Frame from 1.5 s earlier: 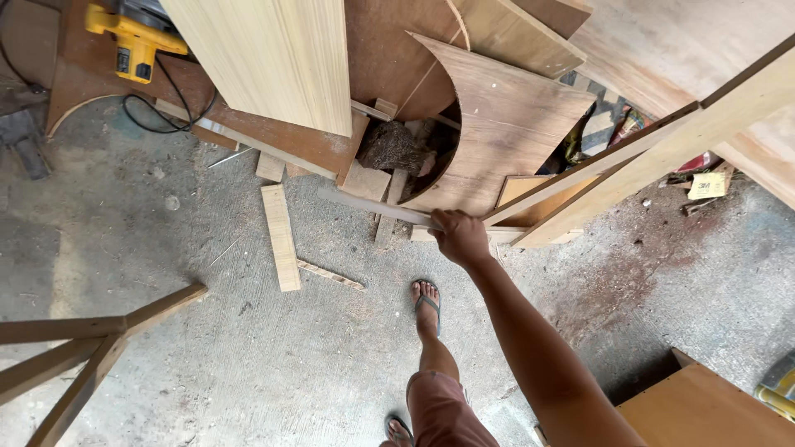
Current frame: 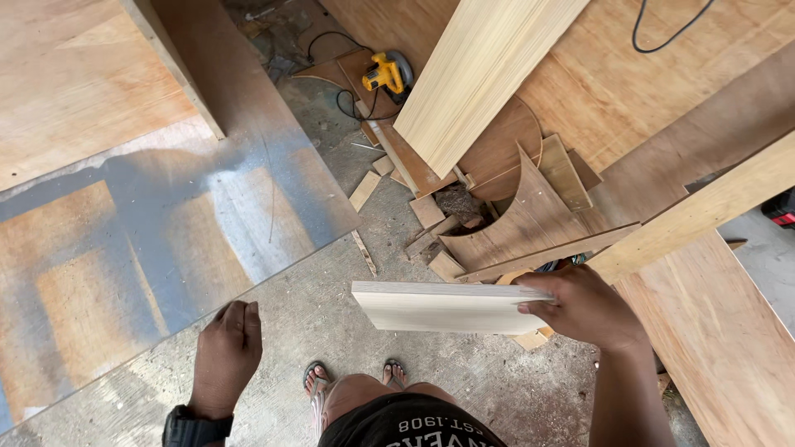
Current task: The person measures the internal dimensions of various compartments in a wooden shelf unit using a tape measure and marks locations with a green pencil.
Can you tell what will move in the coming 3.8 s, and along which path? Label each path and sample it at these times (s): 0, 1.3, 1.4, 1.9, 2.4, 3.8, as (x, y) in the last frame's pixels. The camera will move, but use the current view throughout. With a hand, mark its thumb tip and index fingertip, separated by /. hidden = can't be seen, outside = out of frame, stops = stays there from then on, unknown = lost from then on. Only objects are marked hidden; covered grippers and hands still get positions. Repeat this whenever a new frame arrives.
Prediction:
square light wooden panel: (450, 307) (146, 186) (139, 244) (161, 284) (153, 265) hidden
left hand: (255, 316)/(248, 335) (142, 397)/(174, 368) (134, 396)/(156, 380) (139, 387)/(160, 375) (349, 304)/(356, 306) outside
right hand: (522, 313)/(515, 302) (302, 174)/(302, 139) (280, 212)/(289, 185) (280, 253)/(280, 243) (413, 210)/(405, 206) outside

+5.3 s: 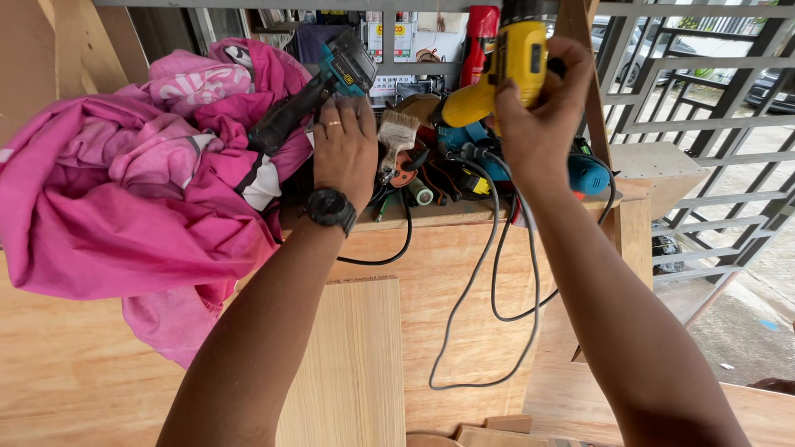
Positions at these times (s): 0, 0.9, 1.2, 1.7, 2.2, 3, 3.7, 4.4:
yellow cordless drill: (509, 68) (505, 274) (507, 329) (536, 409) outside outside hidden hidden
small white box with black edges: hidden (363, 216) (378, 245) (375, 271) (352, 347) hidden hidden hidden
left hand: (364, 121)/(362, 101) (371, 178)/(334, 184) (372, 209)/(348, 219) (336, 233)/(319, 221) (261, 354)/(261, 312) unknown
right hand: (501, 96)/(544, 61) (541, 286)/(551, 253) (537, 335)/(544, 298) (560, 398)/(555, 361) (596, 444)/(585, 396) outside unknown

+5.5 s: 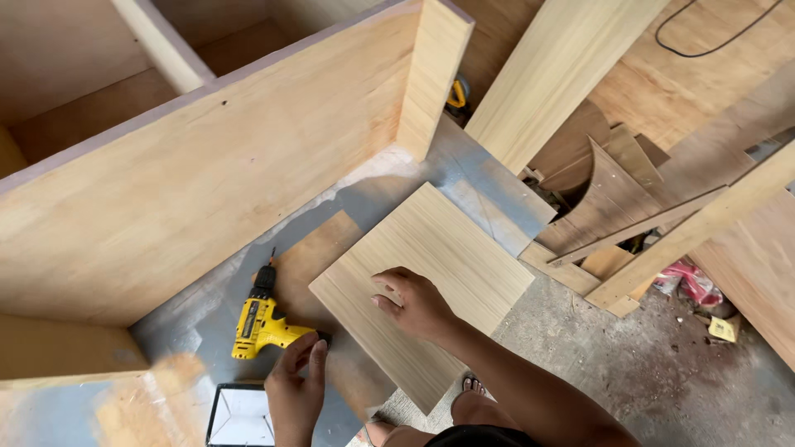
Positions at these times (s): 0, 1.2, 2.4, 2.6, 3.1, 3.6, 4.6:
left hand: (323, 354)/(317, 344) (684, 100)/(684, 91) outside outside outside outside outside
right hand: (378, 306)/(375, 287) (787, 55)/(790, 43) outside outside outside outside outside

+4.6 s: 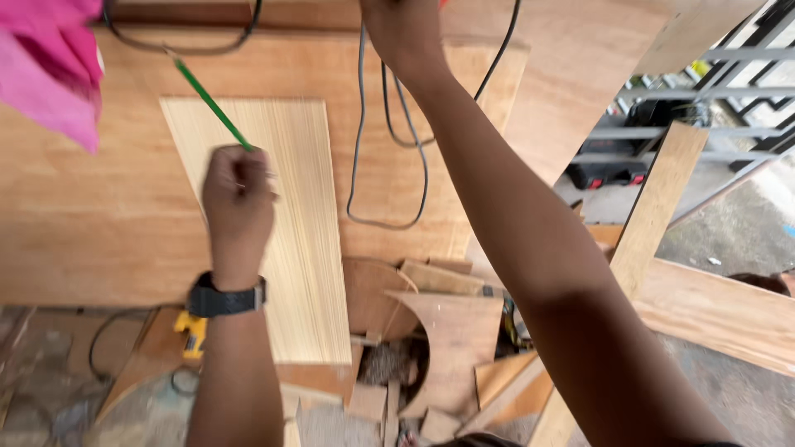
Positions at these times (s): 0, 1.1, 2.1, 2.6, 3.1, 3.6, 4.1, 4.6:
green pencil: (214, 108) outside hidden hidden hidden hidden hidden hidden
left hand: (256, 162)/(259, 168) outside unknown

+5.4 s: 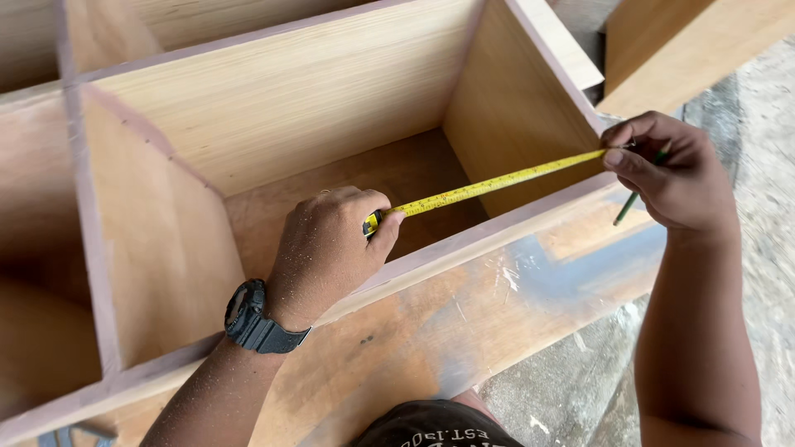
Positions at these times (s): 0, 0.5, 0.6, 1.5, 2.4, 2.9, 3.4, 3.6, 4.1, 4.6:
yellow and black tape measure: (374, 223) (432, 215) (426, 217) (261, 279) (103, 357) (111, 351) (101, 357) (89, 362) (65, 366) (42, 364)
green pencil: (641, 186) hidden hidden hidden hidden hidden hidden hidden (508, 350) (607, 271)
left hand: (394, 222)/(384, 229) (458, 217)/(446, 227) (455, 218)/(442, 228) (275, 273)/(279, 289) (107, 359)/(130, 368) (110, 359)/(123, 375) (92, 369)/(75, 394) (81, 375)/(63, 399) (86, 364)/(125, 349) (86, 346)/(112, 335)
right hand: (609, 165)/(612, 156) (639, 154)/(628, 151) (634, 158)/(618, 156) (607, 163)/(607, 149) (356, 283)/(352, 274) (374, 286)/(372, 280) (365, 290)/(364, 283) (356, 296)/(356, 287) (589, 280)/(528, 320) (636, 186)/(609, 199)

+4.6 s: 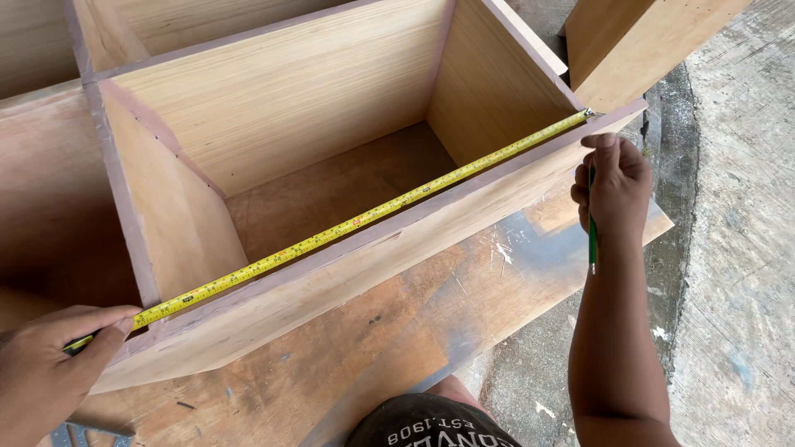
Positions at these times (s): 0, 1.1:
yellow and black tape measure: (79, 343) (123, 327)
green pencil: (593, 217) (597, 254)
left hand: (120, 325)/(141, 317) (109, 345)/(136, 330)
right hand: (609, 138)/(587, 154) (557, 249)/(542, 204)

